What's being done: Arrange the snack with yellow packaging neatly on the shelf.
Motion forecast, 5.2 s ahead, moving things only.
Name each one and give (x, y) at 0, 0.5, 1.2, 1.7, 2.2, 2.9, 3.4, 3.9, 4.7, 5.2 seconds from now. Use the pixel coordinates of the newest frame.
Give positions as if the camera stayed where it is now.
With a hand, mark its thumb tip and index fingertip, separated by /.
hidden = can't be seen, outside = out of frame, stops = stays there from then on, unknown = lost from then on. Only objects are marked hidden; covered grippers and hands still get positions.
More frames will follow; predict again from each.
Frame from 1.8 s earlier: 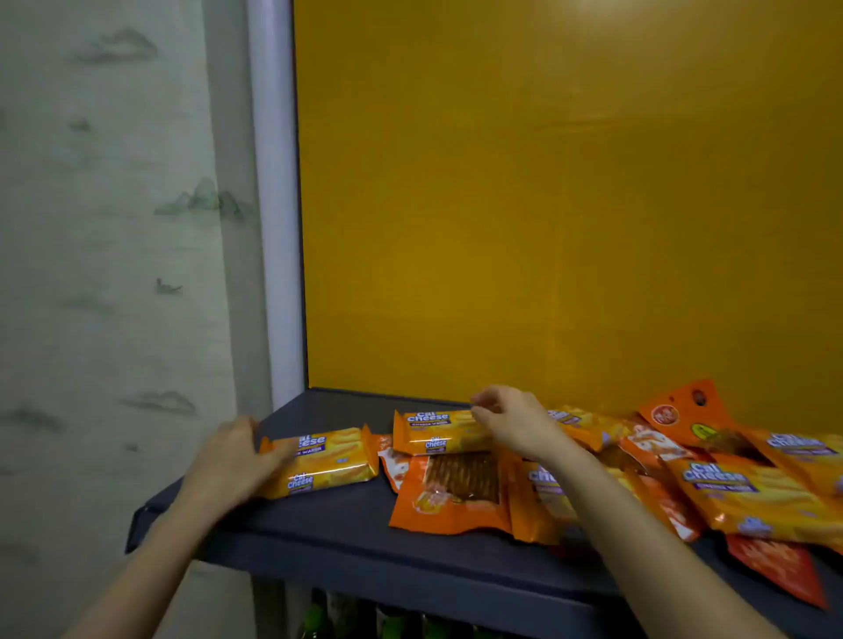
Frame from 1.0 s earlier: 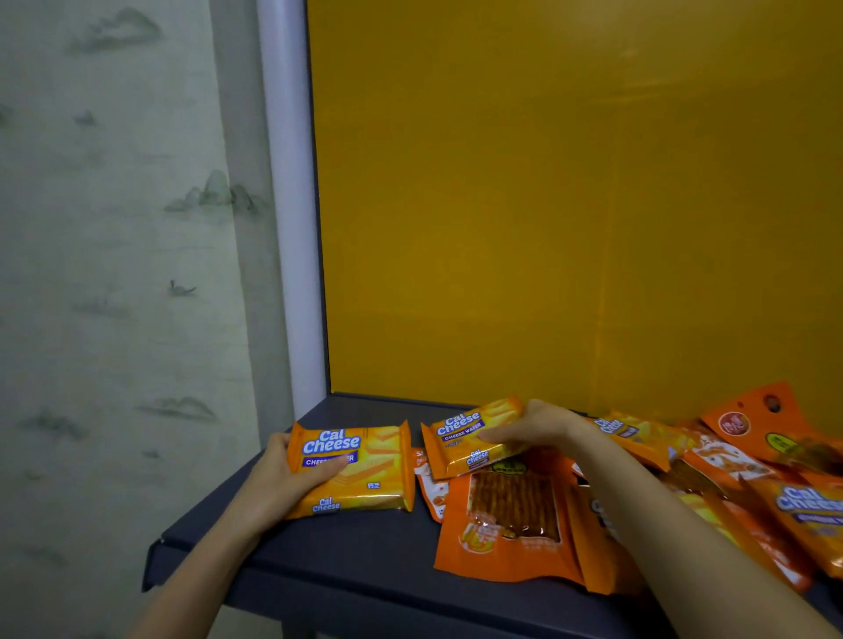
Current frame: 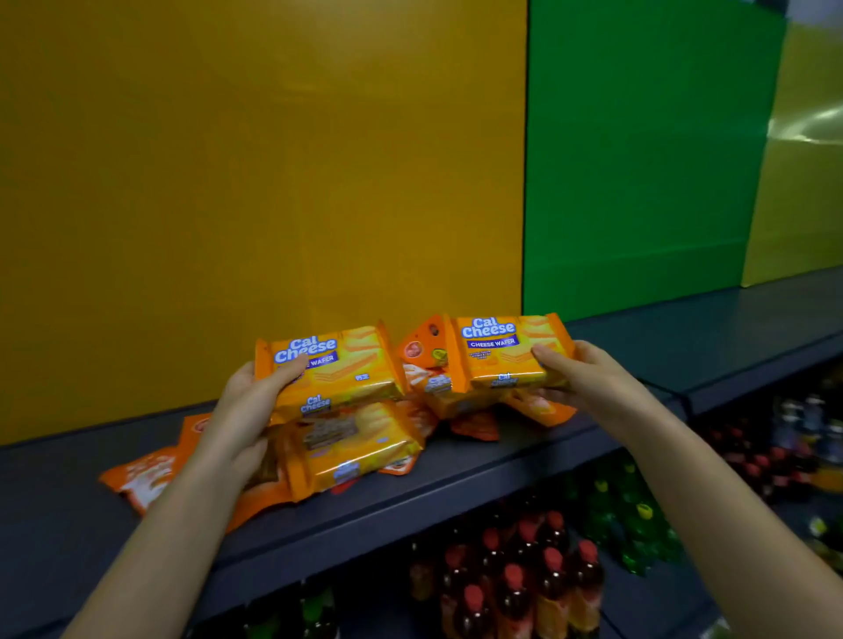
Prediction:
yellow Cal Cheese wafer pack: (329, 372) (576, 375) (624, 325) (602, 327) (593, 328) stops
yellow Cal Cheese wafer pack: (508, 350) (706, 362) (697, 348) (620, 361) (590, 365) (611, 354) stops
yellow Cal Cheese wafer pack: (456, 390) (456, 390) (456, 390) (456, 390) (456, 390) (456, 390) (468, 388) (476, 382) (535, 306) (676, 331)
yellow Cal Cheese wafer pack: (499, 350) (499, 350) (499, 350) (499, 350) (499, 350) (499, 350) (504, 349) (506, 348) (597, 284) (692, 282)
left hand: (311, 351)/(308, 349) (570, 361)/(550, 351) (632, 316)/(617, 319) (598, 328)/(598, 328) (594, 325)/(563, 323) (552, 338)/(558, 342) (478, 375)/(436, 397) (491, 376)/(452, 381) (516, 301)/(511, 302) (656, 326)/(641, 325)
right hand: (531, 345)/(535, 345) (785, 354)/(773, 359) (767, 326)/(756, 331) (685, 340)/(679, 333) (665, 341)/(661, 333) (606, 328)/(590, 318) (519, 336)/(522, 322) (523, 345)/(525, 329) (608, 285)/(602, 285) (698, 284)/(697, 285)

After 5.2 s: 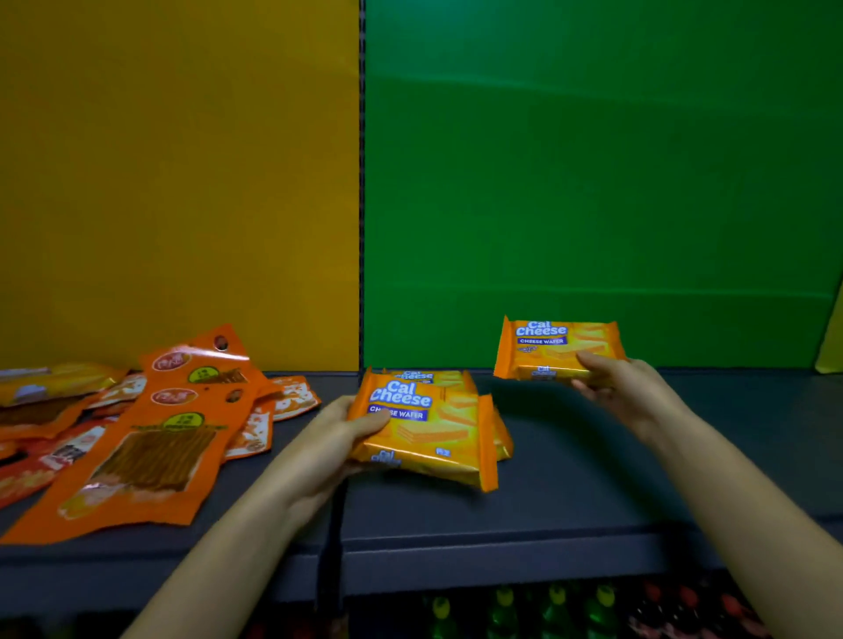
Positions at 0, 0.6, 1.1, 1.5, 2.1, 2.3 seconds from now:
yellow Cal Cheese wafer pack: (421, 430) (469, 487) (495, 478) (500, 482) (479, 482) (479, 482)
yellow Cal Cheese wafer pack: (560, 349) (568, 371) (550, 377) (550, 380) (542, 384) (542, 384)
left hand: (394, 411)/(394, 402) (422, 468)/(418, 454) (437, 456)/(411, 428) (439, 443)/(407, 414) (130, 459)/(131, 453) outside
right hand: (572, 354)/(571, 355) (580, 371)/(572, 371) (559, 370)/(561, 373) (566, 369)/(592, 361) (381, 378)/(370, 368) (219, 426)/(213, 415)

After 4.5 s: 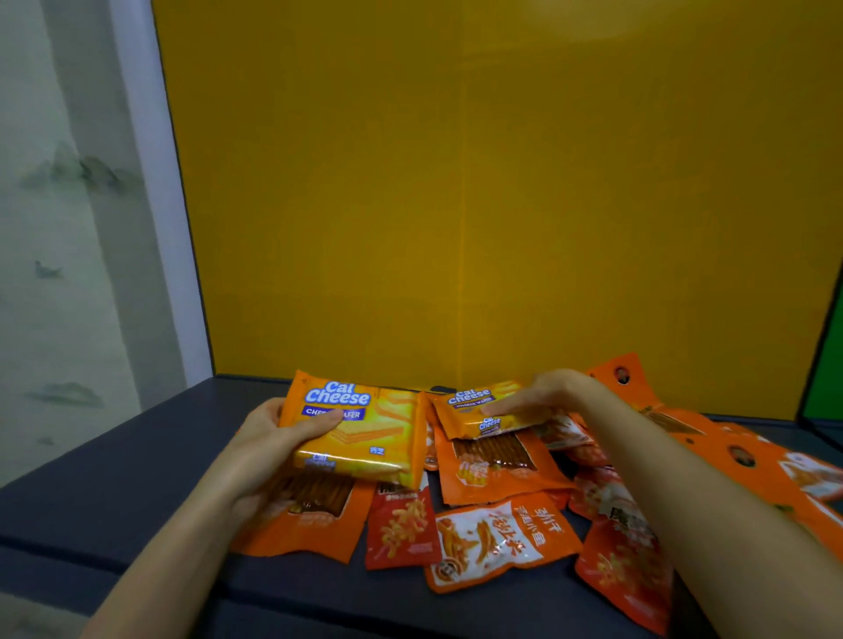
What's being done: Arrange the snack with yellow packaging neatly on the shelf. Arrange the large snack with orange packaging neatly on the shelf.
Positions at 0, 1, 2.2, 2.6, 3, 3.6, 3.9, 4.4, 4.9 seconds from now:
yellow Cal Cheese wafer pack: (353, 428) (661, 466) outside outside outside outside outside stops
yellow Cal Cheese wafer pack: (485, 408) outside hidden outside outside outside outside outside outside
left hand: (349, 416)/(330, 409) (602, 436)/(607, 430) outside outside outside outside outside outside outside
right hand: (472, 410)/(521, 403) outside unknown

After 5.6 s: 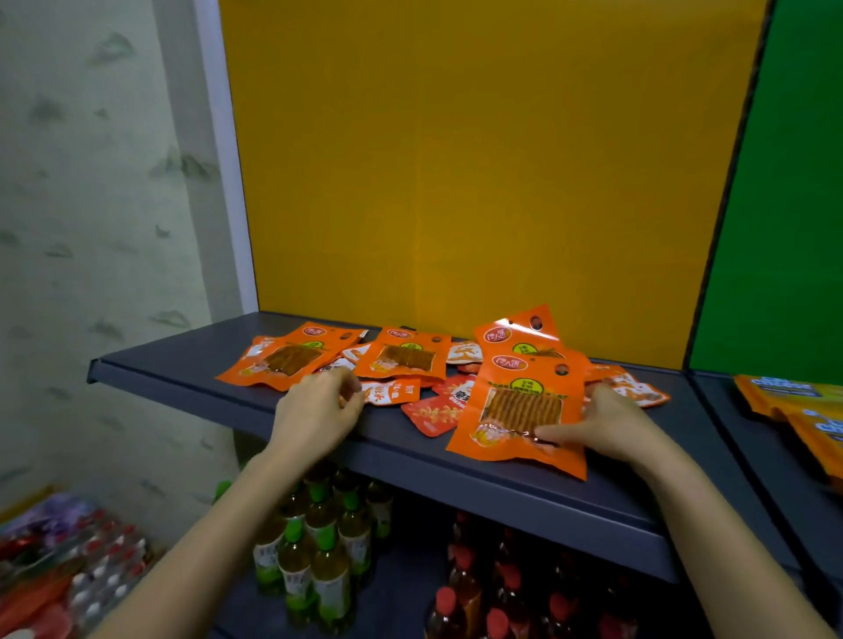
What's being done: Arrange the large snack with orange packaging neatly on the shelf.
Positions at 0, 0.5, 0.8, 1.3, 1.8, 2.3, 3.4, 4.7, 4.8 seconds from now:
large orange snack-stick pouch: (524, 408) (530, 412) (556, 384) (594, 360) outside hidden hidden outside outside
large orange snack-stick pouch: (404, 356) (409, 355) (412, 355) (412, 295) (638, 364) outside outside outside outside
left hand: (365, 384)/(361, 384) (405, 346)/(362, 356) (415, 354)/(375, 345) (400, 303)/(391, 286) (614, 368)/(617, 348) outside outside outside outside
right hand: (529, 430)/(567, 403) (565, 397)/(560, 398) (595, 379)/(589, 378) (641, 374)/(629, 365) outside unknown

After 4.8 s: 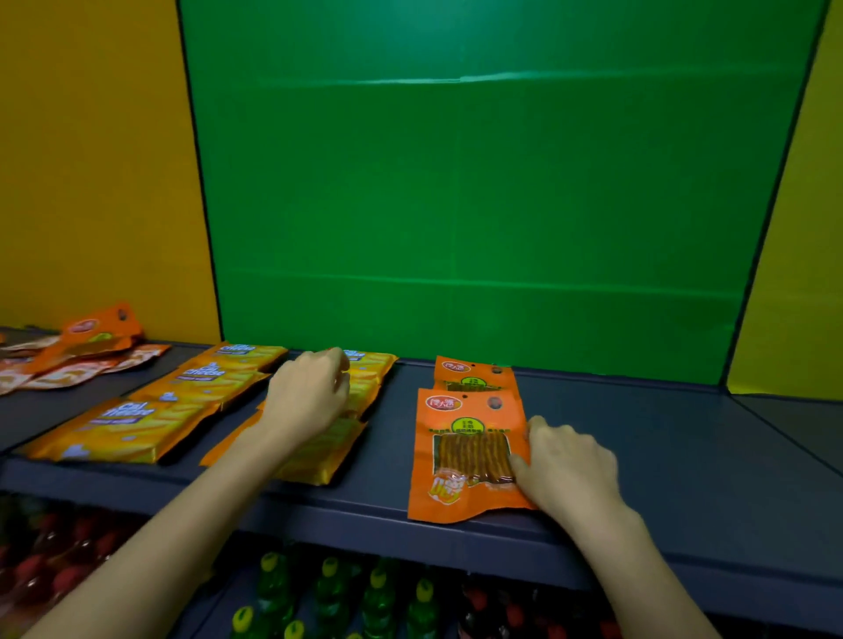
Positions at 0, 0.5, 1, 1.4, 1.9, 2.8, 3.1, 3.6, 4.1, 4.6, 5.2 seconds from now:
large orange snack-stick pouch: (470, 455) (455, 446) stops
large orange snack-stick pouch: (90, 339) (90, 339) (90, 339) (90, 339) (99, 341) (126, 327) (84, 312) (48, 355) (68, 370) (202, 516) outside
large orange snack-stick pouch: outside outside outside outside outside outside outside outside outside (110, 368) (394, 444)
left hand: (345, 365)/(341, 360) (80, 442)/(82, 441) outside outside outside outside outside outside outside (33, 360)/(71, 341) (338, 438)/(354, 413)
right hand: (510, 436)/(527, 425) (338, 390)/(338, 379) (50, 410)/(60, 400) outside (17, 349)/(65, 343) (38, 323)/(83, 317) outside/(23, 304) outside outside (72, 520)/(154, 517) outside

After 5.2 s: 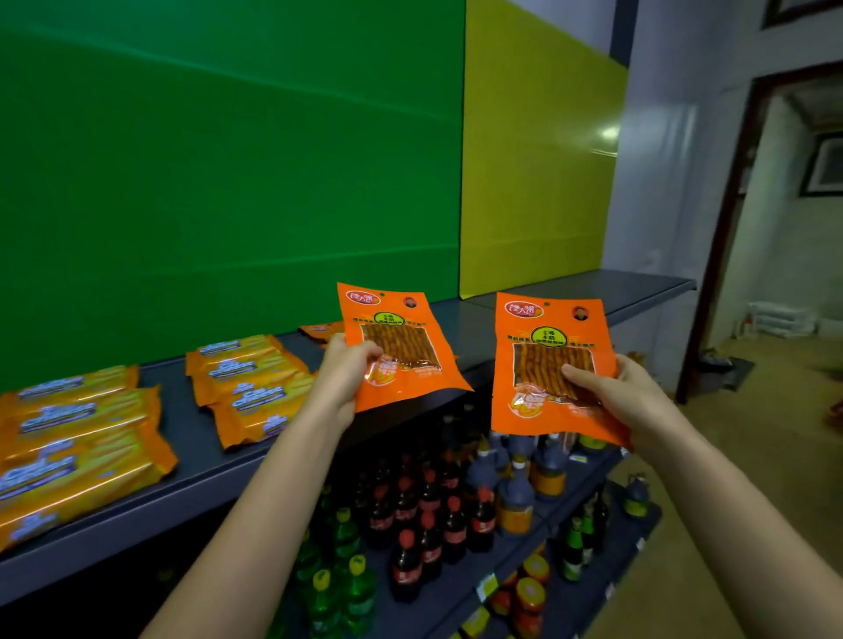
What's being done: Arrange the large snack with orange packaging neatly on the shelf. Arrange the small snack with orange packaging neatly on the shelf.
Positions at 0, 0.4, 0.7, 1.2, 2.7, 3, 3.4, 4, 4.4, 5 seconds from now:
large orange snack-stick pouch: (555, 368) (548, 326) (534, 308) (526, 308) (486, 330) (486, 329) (485, 328) (491, 324) (501, 319) hidden
large orange snack-stick pouch: (398, 345) (441, 306) (445, 299) (443, 313) (443, 304) (440, 304) (441, 304) (434, 307) (434, 307) hidden
left hand: (380, 348)/(376, 333) (439, 307)/(425, 302) (446, 301)/(433, 296) (450, 315)/(439, 313) (447, 325)/(429, 312) (445, 324)/(426, 312) (448, 324)/(429, 310) (448, 309)/(434, 298) (355, 333)/(352, 331) outside
right hand: (558, 364)/(569, 358) (550, 323)/(558, 318) (536, 305)/(540, 303) (520, 311)/(524, 304) (482, 312)/(475, 311) (480, 314)/(474, 302) (477, 315)/(472, 304) (478, 312)/(471, 300) (420, 312)/(407, 308) (33, 492)/outside

